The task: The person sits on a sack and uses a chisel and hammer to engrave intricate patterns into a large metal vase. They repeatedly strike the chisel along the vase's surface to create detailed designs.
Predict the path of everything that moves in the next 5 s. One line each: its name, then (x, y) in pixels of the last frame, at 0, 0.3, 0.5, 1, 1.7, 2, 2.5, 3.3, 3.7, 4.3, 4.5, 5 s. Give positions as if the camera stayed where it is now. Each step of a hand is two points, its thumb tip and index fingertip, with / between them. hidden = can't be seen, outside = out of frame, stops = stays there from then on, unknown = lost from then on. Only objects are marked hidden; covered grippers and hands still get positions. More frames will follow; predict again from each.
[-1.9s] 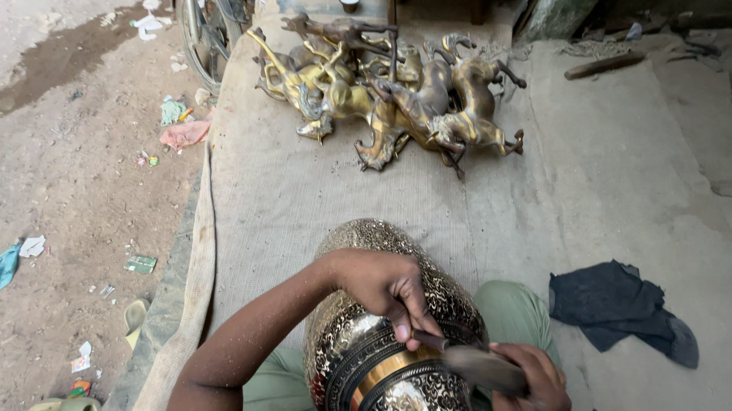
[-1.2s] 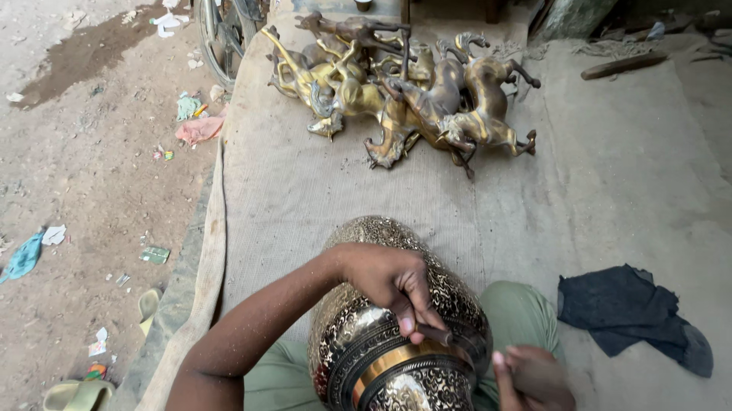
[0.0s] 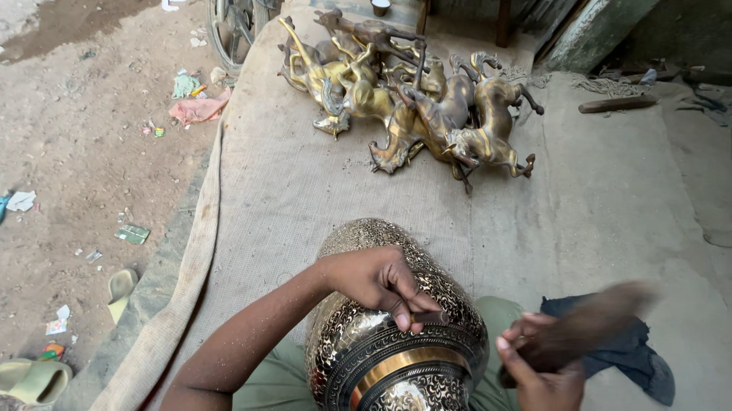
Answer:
small metal chisel: (428, 317) (430, 319) (431, 319) (430, 319) (430, 317) (434, 314) (440, 329) stops
wooden mallet stick: (578, 331) (495, 339) (498, 341) (580, 352) (517, 351) (569, 341) (519, 337) (586, 358) (558, 355) (573, 361) (561, 360) (578, 356)
left hand: (406, 329)/(438, 313) (406, 329)/(440, 314) (407, 328)/(441, 315) (406, 328)/(441, 315) (406, 323)/(440, 314) (410, 323)/(445, 311) (416, 335)/(453, 322) (417, 335)/(452, 320) (416, 335)/(451, 322) (414, 334)/(449, 321) (415, 334)/(448, 322) (421, 337)/(457, 324)
right hand: (502, 342)/(518, 316) (493, 350)/(506, 327) (496, 352)/(509, 331) (495, 352)/(510, 333) (504, 355)/(515, 333) (510, 349)/(527, 323) (504, 359)/(516, 337) (498, 353)/(516, 341) (493, 354)/(513, 340) (495, 357)/(516, 339) (492, 356)/(512, 339) (507, 350)/(528, 330)

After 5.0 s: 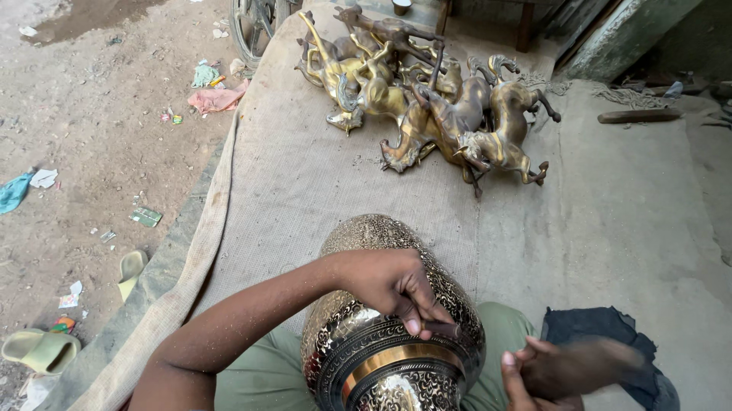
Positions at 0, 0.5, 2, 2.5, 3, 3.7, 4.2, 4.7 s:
small metal chisel: (441, 329) (418, 296) (383, 301) (386, 302) (389, 298) (388, 288) (376, 273) (371, 274)
wooden mallet stick: (578, 369) (527, 344) (446, 287) (486, 270) (454, 291) (448, 265) (457, 255) (432, 219)
left hand: (417, 336)/(453, 326) (409, 314)/(438, 296) (376, 314)/(389, 300) (378, 317)/(391, 298) (382, 304)/(393, 299) (386, 305)/(397, 281) (376, 290)/(385, 270) (374, 294)/(378, 273)
right hand: (505, 358)/(528, 339) (491, 361)/(515, 335) (472, 313)/(467, 281) (475, 316)/(472, 277) (484, 308)/(479, 272) (471, 289)/(463, 266) (471, 267)/(452, 240) (449, 259)/(436, 232)

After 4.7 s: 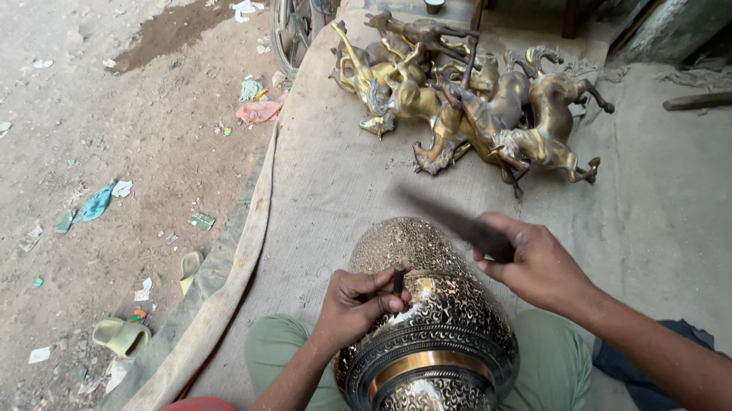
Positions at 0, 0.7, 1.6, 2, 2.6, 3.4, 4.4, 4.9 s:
small metal chisel: (398, 281) (396, 282) (396, 274) (399, 274) (427, 335) (432, 336) (438, 333) (442, 329)
wooden mallet stick: (460, 225) (470, 255) (481, 242) (467, 246) (548, 343) (540, 359) (541, 359) (595, 355)
left hand: (401, 301)/(405, 280) (397, 303)/(403, 275) (396, 297)/(402, 270) (400, 295)/(404, 268) (406, 347)/(441, 329) (408, 345)/(444, 329) (412, 341)/(449, 327) (419, 339)/(452, 323)
right hand: (479, 266)/(465, 239) (503, 276)/(477, 251) (497, 258)/(482, 237) (495, 269)/(476, 245) (553, 362)/(564, 338) (540, 356)/(555, 342) (530, 352)/(549, 344) (531, 343)/(559, 330)

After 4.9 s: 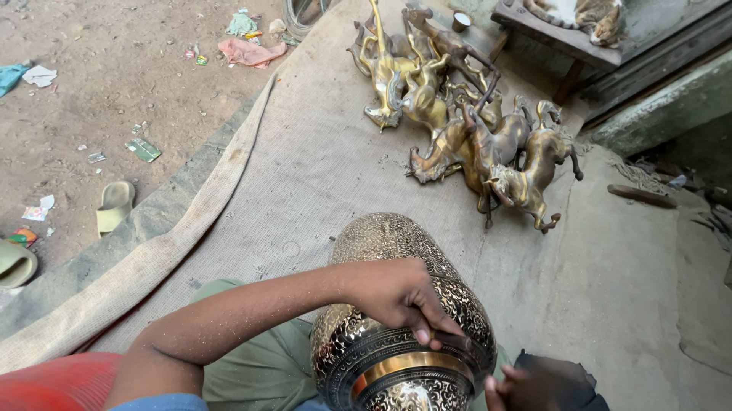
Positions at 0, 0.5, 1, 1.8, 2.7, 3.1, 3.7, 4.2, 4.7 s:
large engraved black and brass vase: (399, 319) (399, 319) (399, 319) (399, 319) (399, 319) (399, 319) (399, 319) (399, 319) (405, 335)
small metal chisel: (452, 341) (438, 365) (440, 369) (438, 369) (444, 368) (448, 370) (438, 377) (426, 327) (393, 326)
wooden mallet stick: (543, 386) (495, 372) outside outside outside outside (506, 383) (473, 356) (449, 355)
left hand: (426, 347)/(462, 338) (409, 359)/(451, 368) (409, 363)/(453, 370) (405, 363)/(451, 374) (410, 361)/(456, 374) (417, 365)/(463, 375) (415, 370)/(454, 387) (407, 339)/(437, 324) (391, 325)/(424, 326)
right hand: (489, 365)/(517, 359) (497, 379)/(516, 360) (507, 385)/(531, 383) (506, 390)/(520, 386) (505, 385)/(523, 378) (519, 383)/(541, 385) (504, 384)/(519, 380) (500, 390)/(511, 363) (483, 384)/(490, 347)

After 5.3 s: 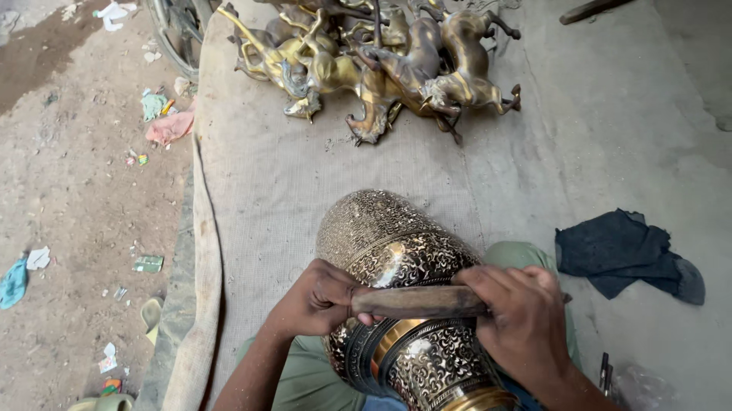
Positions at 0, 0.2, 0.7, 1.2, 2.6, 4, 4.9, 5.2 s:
small metal chisel: (357, 308) (354, 308) (380, 303) (376, 305) (382, 284) (388, 278) (399, 289) (397, 284)
wooden mallet stick: (440, 303) (434, 303) (450, 296) (458, 305) (485, 251) (484, 255) (517, 265) (484, 260)
left hand: (356, 306)/(381, 300) (357, 309)/(382, 300) (364, 309)/(381, 303) (360, 305)/(388, 298) (366, 292)/(379, 276) (373, 292)/(389, 274) (378, 297)/(405, 284) (380, 290)/(394, 273)
right hand: (473, 302)/(465, 269) (469, 300)/(470, 270) (473, 299)/(473, 278) (487, 306)/(486, 275) (473, 275)/(465, 242) (489, 272)/(479, 245) (509, 268)/(506, 238) (526, 290)/(519, 256)

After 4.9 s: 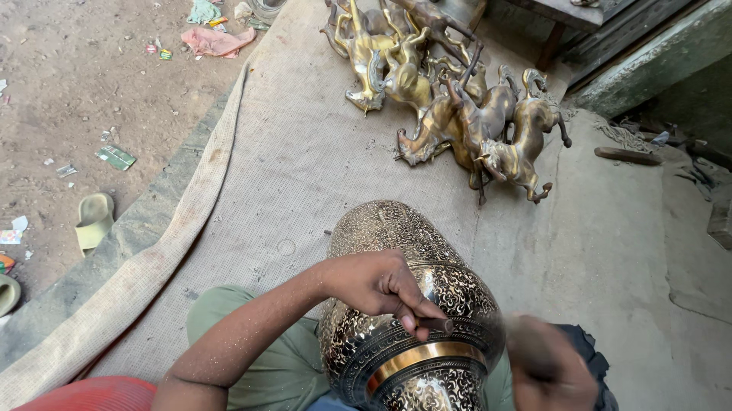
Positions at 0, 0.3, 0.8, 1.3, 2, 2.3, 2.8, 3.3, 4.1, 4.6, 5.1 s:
large engraved black and brass vase: (407, 311) (407, 311) (403, 305) (389, 317) (396, 327) stops
small metal chisel: (436, 324) (433, 318) (310, 291) (293, 242) (465, 292) (467, 308) (456, 307) (443, 312) (443, 313) (435, 308) (443, 291)
wooden mallet stick: (528, 348) (484, 326) (499, 314) (463, 347) (507, 355) (477, 314) (477, 305) (483, 307) (488, 304) (475, 324) (463, 306)
left hand: (408, 321)/(446, 323) (411, 315)/(437, 307) (323, 270)/(348, 270) (297, 229)/(294, 211) (455, 311)/(479, 283) (452, 322)/(475, 306) (447, 322)/(466, 310) (427, 320)/(463, 306) (425, 318)/(454, 318) (427, 312)/(435, 322) (431, 308)/(443, 303)
right hand: (517, 347)/(530, 321) (509, 371)/(518, 338) (483, 324)/(478, 329) (432, 361)/(424, 358) (484, 363)/(493, 341) (483, 353)/(505, 323) (485, 343)/(491, 307) (474, 338)/(484, 316) (468, 340)/(473, 324) (480, 339)/(493, 316) (480, 343)/(483, 306)

